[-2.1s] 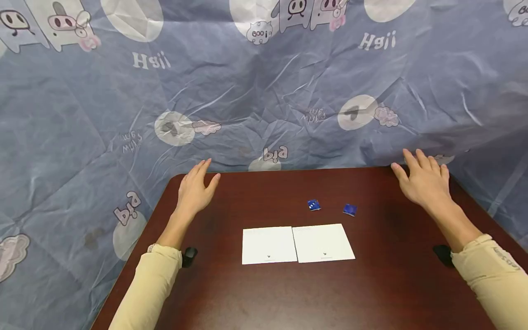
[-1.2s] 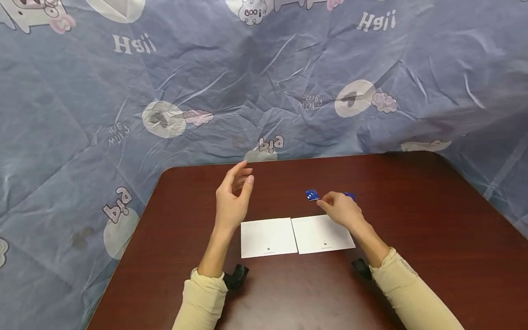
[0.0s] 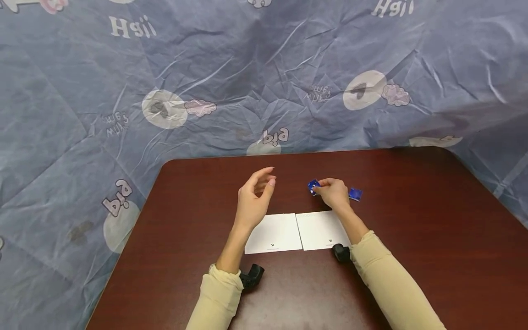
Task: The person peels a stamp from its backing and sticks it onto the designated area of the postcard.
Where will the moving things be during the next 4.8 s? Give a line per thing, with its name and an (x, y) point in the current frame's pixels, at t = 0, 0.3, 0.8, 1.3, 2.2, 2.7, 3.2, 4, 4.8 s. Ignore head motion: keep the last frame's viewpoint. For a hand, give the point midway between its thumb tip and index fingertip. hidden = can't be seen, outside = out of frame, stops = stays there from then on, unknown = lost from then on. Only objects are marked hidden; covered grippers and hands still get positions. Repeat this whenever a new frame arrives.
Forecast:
blue stamp: (314, 187) (294, 194) (285, 201) (290, 197) (292, 187) stops
left hand: (280, 174) (291, 186) (292, 191) (294, 192) (295, 188) (297, 189) (298, 192) (297, 190) (296, 195)
right hand: (321, 187) (301, 192) (291, 198) (297, 195) (301, 186) (301, 184) (301, 185) (297, 188) (298, 191)

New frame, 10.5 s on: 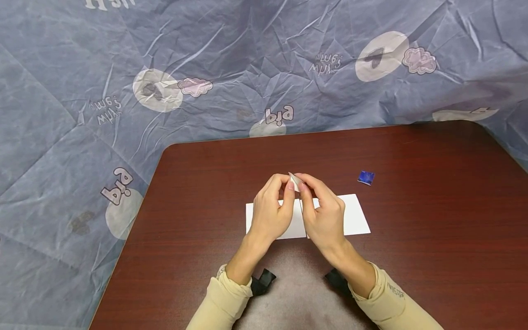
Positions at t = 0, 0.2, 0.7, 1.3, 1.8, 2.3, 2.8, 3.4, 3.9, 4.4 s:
blue stamp: (295, 181) (296, 181) (297, 181) (298, 182) (299, 182) (299, 182) (301, 181) (301, 181) (322, 165) (327, 164)
white stamp backing paper: hidden hidden (293, 185) (293, 185) (293, 186) (292, 186) (290, 183) (253, 163) (232, 159) (227, 166)
left hand: (299, 185) (298, 185) (298, 185) (298, 184) (298, 183) (296, 183) (291, 182) (259, 166) (239, 163) (232, 169)
right hand: (305, 180) (306, 180) (307, 179) (308, 177) (308, 177) (308, 177) (311, 175) (313, 174) (334, 159) (339, 157)

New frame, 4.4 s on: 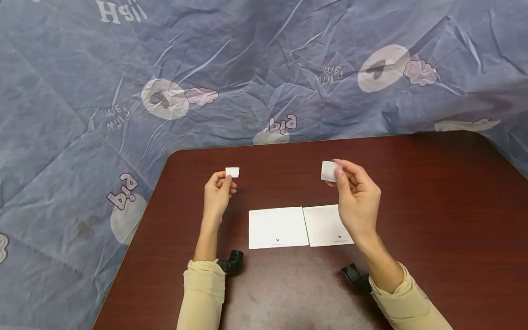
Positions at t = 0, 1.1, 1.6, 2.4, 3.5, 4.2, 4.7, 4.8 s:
blue stamp: (330, 171) (327, 174) (327, 174) (326, 174) (303, 186) (297, 200) (295, 198) (297, 196)
white stamp backing paper: (232, 172) (212, 187) (207, 192) stops
left hand: (236, 175) (216, 189) (211, 192) (248, 169) (307, 185) (301, 191) (299, 188) (297, 188)

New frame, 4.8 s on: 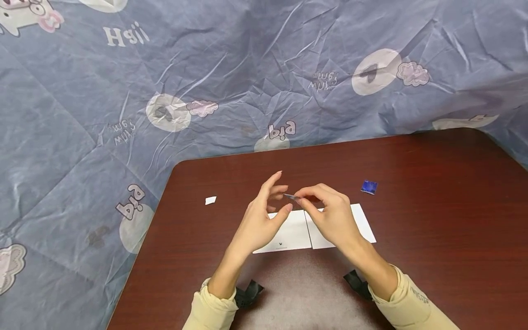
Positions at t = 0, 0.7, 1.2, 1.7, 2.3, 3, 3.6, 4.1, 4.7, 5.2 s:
blue stamp: (293, 197) (302, 200) (304, 203) (301, 213) (298, 214) stops
left hand: (292, 190) (276, 230) unknown
right hand: (303, 199) (312, 199) (313, 201) (310, 211) (306, 214) (305, 215) (306, 217) (306, 217) (307, 217) (302, 198)

